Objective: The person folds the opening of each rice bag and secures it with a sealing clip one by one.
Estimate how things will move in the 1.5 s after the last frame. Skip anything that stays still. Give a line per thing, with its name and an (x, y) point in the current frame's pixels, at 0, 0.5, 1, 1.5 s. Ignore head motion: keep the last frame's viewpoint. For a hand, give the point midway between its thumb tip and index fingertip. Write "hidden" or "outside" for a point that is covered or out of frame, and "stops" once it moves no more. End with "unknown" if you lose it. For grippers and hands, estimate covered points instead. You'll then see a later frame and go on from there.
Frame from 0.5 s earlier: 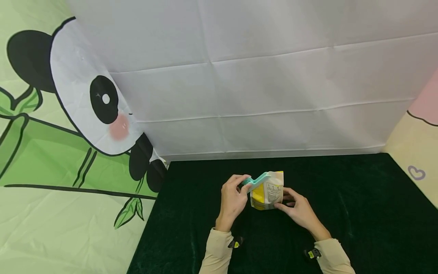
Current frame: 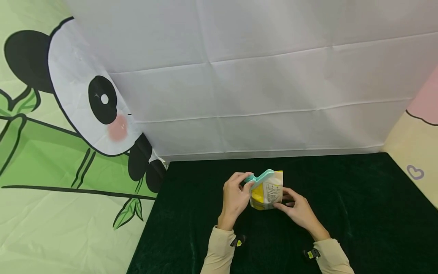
left hand: (247, 178) (247, 177) (244, 179) (244, 187)

